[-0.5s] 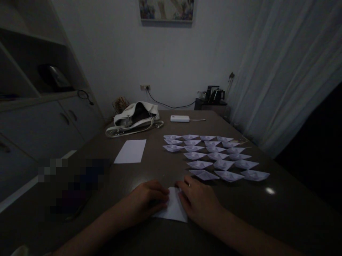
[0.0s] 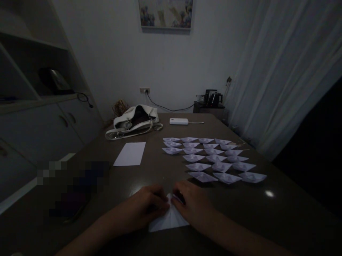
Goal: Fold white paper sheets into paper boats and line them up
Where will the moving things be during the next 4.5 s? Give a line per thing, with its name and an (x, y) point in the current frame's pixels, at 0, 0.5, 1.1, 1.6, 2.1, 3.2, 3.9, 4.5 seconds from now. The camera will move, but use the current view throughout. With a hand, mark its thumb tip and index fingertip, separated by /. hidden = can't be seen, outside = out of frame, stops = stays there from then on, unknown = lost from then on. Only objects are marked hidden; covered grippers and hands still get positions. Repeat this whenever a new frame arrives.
left hand: (164, 212)/(171, 215) (164, 213)/(168, 211) (162, 214)/(171, 221) (160, 211)/(169, 222) (165, 220)/(174, 223) (163, 243)/(173, 214) (166, 213)/(173, 212) (157, 220)/(162, 226)
right hand: (176, 199)/(174, 197) (173, 217)/(172, 214) (183, 214)/(176, 221) (177, 209)/(180, 205) (181, 204)/(181, 208) (183, 231)/(175, 217) (175, 208)/(174, 210) (190, 210)/(184, 220)

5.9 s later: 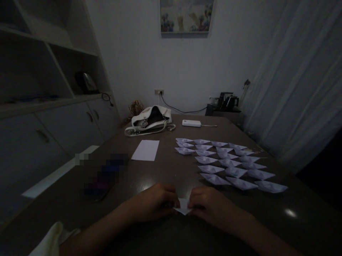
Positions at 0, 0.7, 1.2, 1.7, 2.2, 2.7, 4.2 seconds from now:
folded white paper: (183, 206) (182, 198) (184, 193) (186, 195) (189, 193) (185, 206) (185, 198)
left hand: (174, 211)/(180, 212) (177, 208)/(179, 201) (175, 193)/(177, 193) (182, 188)/(178, 202) (182, 189)/(176, 202) (187, 195)/(180, 217) (180, 199)/(188, 187)
right hand: (192, 211)/(189, 213) (191, 199)/(188, 203) (187, 194)/(185, 194) (191, 176)/(195, 193) (197, 171)/(200, 189) (190, 179)/(201, 198) (187, 193)/(188, 183)

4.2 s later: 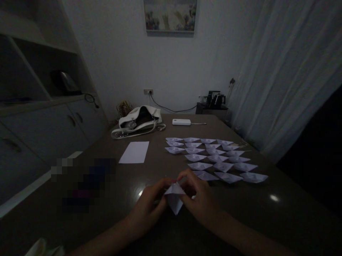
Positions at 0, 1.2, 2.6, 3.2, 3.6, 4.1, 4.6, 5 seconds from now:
folded white paper: (175, 198) (172, 183) (175, 186) (173, 191) (174, 195) (172, 199) (172, 212) (174, 222)
left hand: (170, 199)/(177, 186) (172, 186)/(169, 174) (175, 195)/(171, 188) (173, 195)/(172, 192) (174, 200)/(176, 189) (174, 193)/(175, 191) (169, 198)/(173, 191) (171, 200)/(173, 197)
right hand: (177, 192)/(177, 183) (178, 190)/(170, 180) (176, 192)/(175, 188) (174, 194)/(173, 193) (178, 200)/(173, 197) (178, 204)/(171, 200) (171, 210)/(172, 208) (176, 211)/(170, 215)

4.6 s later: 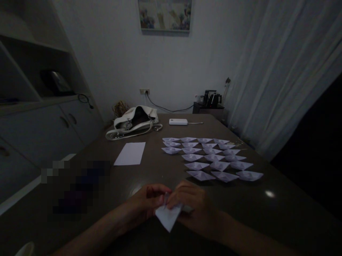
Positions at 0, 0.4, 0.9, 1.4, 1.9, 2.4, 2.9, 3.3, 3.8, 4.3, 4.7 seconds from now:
folded white paper: (168, 215) (170, 225) (170, 237) (169, 198) (170, 194) (172, 196) (170, 200) (164, 191) (169, 194) (166, 201) (167, 188)
left hand: (165, 200)/(170, 192) (167, 202)/(169, 198) (168, 212)/(169, 207) (166, 187)/(163, 187) (171, 202)/(172, 193) (173, 194)/(168, 203) (169, 196)/(169, 198) (159, 192)/(162, 194) (157, 184)/(166, 178) (166, 186)/(166, 197) (167, 194)/(166, 174)
right hand: (167, 212)/(168, 210) (172, 213)/(167, 218) (168, 224)/(165, 227) (172, 192)/(171, 187) (171, 188)/(172, 190) (171, 186)/(174, 184) (169, 190)/(171, 189) (168, 206)/(169, 194) (168, 193)/(175, 199) (168, 189)/(174, 206) (168, 192)/(171, 179)

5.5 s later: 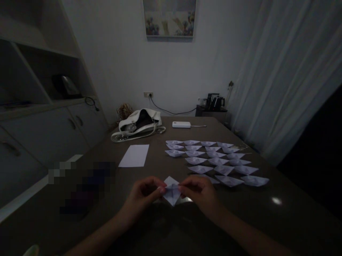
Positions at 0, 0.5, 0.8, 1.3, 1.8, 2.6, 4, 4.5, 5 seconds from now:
folded white paper: (172, 191) (172, 192) (172, 194) (175, 198) (176, 203) (170, 196) (174, 193) (173, 209) (174, 207)
left hand: (168, 188)/(164, 189) (167, 185)/(164, 182) (172, 188)/(170, 189) (174, 193)/(174, 195) (176, 194)/(173, 199) (174, 190)/(170, 195) (172, 191)/(166, 205) (161, 214)/(170, 216) (170, 209)/(168, 210)
right hand: (177, 187)/(178, 188) (179, 187)/(182, 191) (177, 192)/(179, 189) (174, 190)/(179, 195) (175, 189)/(180, 193) (173, 188)/(174, 198) (177, 183)/(180, 195) (180, 209)/(176, 216) (178, 211)/(178, 211)

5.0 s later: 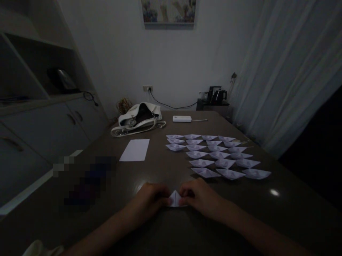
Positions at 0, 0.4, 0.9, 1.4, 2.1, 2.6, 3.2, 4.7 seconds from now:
folded white paper: (175, 199) (175, 197) (176, 192) (175, 191) (174, 197) (177, 195) (177, 184) (172, 189)
left hand: (170, 201)/(169, 202) (170, 198)/(172, 194) (170, 192)/(172, 193) (174, 190)/(175, 190) (177, 190)/(178, 210) (178, 194)/(175, 211) (177, 195)/(181, 194) (175, 186)/(171, 178)
right hand: (179, 202)/(179, 203) (180, 197)/(180, 195) (176, 207)/(173, 191) (175, 186)/(174, 186) (176, 185)/(176, 189) (177, 181)/(176, 189) (171, 189)/(178, 187) (171, 192)/(177, 202)

